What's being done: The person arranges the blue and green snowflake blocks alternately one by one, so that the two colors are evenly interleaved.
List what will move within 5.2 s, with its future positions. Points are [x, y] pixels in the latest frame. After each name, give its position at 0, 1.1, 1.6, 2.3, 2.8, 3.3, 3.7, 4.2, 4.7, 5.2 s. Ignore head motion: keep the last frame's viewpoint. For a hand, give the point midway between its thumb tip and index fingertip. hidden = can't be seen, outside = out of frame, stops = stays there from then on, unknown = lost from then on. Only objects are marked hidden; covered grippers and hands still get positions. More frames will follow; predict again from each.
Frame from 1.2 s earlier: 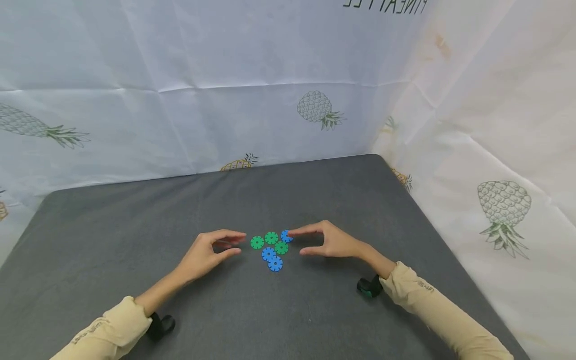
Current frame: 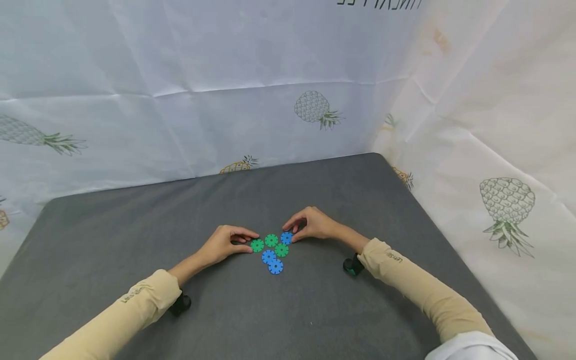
green snowflake block: [257, 245] [253, 242] [247, 232] [245, 216] [236, 207] [230, 204] [232, 205] stops
left hand: [254, 246] [253, 244] [246, 234] [243, 218] [234, 209] stops

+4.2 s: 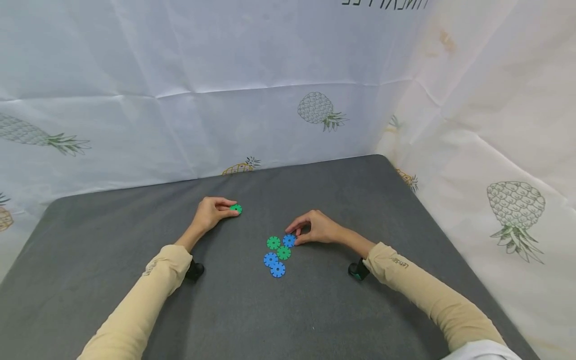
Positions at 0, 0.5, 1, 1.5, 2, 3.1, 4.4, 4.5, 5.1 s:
blue snowflake block: [289, 241] [289, 241] [289, 241] [289, 241] [289, 240] [291, 236] [291, 226] [290, 224] [286, 208]
right hand: [290, 241] [290, 241] [290, 241] [290, 241] [289, 241] [289, 239] [291, 226] [291, 224] [287, 207]

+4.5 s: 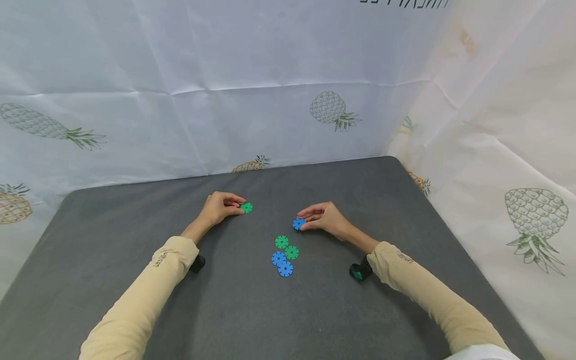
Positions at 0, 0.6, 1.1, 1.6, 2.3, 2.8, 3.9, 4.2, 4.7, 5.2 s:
blue snowflake block: [299, 224] [295, 207] [284, 204] [278, 204] [270, 201] [266, 201] [261, 204] stops
right hand: [300, 224] [297, 207] [287, 204] [280, 203] [272, 199] [267, 200] [258, 202] stops

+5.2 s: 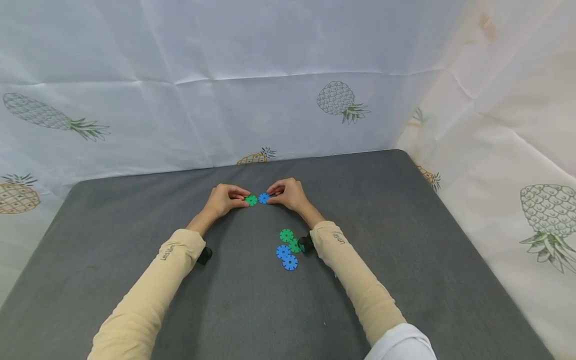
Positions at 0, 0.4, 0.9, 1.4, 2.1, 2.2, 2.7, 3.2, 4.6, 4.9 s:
right hand: [266, 197] [264, 198] [265, 196] [277, 200] [285, 214] [285, 218] [293, 233] [301, 243] [300, 248] [298, 249]

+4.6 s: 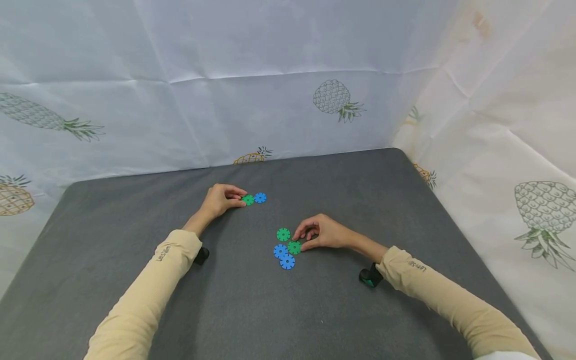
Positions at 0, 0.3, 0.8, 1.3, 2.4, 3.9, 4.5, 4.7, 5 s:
green snowflake block: [294, 247] [294, 248] [299, 252] [300, 252] [300, 227] [296, 199] [292, 192] [290, 191] [288, 188]
right hand: [297, 247] [294, 248] [295, 253] [296, 256] [299, 229] [295, 200] [291, 192] [289, 191] [287, 188]

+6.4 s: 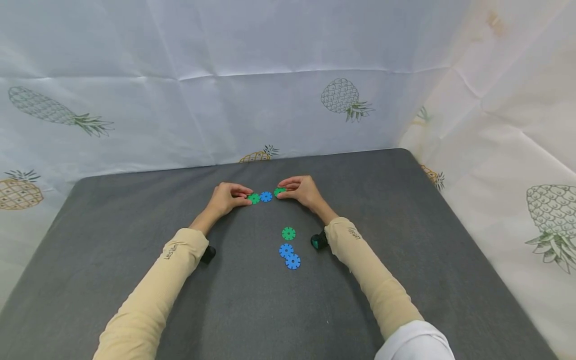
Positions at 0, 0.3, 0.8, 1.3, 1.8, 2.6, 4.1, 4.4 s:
right hand: [277, 191] [277, 192] [275, 194] [278, 193] [281, 194] [279, 194] [293, 218] [293, 230]

